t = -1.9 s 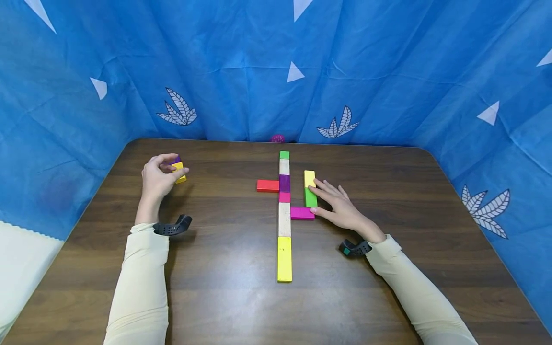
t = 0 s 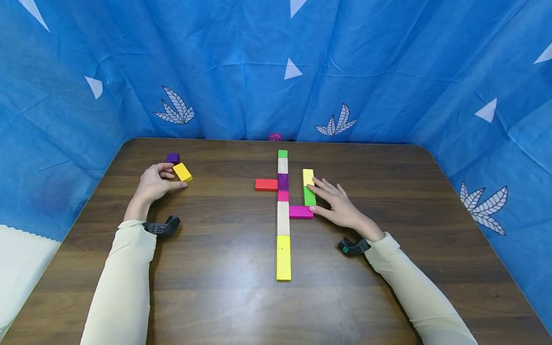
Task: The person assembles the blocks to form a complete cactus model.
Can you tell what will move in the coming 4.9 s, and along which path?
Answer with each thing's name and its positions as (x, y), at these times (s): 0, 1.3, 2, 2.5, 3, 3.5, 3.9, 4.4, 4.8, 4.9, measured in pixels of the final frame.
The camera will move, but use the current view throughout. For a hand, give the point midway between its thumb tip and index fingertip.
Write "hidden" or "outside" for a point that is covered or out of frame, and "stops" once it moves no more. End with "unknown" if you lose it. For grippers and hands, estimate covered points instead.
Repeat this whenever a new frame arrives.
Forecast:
short yellow rectangular block: (183, 172) (221, 160) (251, 166) (254, 169) stops
left hand: (175, 174) (213, 159) (245, 165) (248, 169) (250, 169) (252, 171) (252, 171) (252, 172) (248, 170) (242, 167)

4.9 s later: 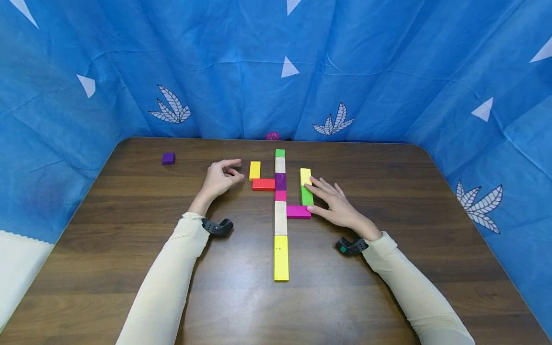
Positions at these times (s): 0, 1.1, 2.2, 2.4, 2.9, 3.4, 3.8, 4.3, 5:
small purple square block: (168, 158) (168, 158) (171, 157) (172, 158) (174, 156) (217, 149) (239, 152) (250, 156) (252, 157)
left hand: (238, 167) (162, 153) (162, 156) (162, 156) (166, 155) (209, 148) (233, 151) (244, 154) (246, 156)

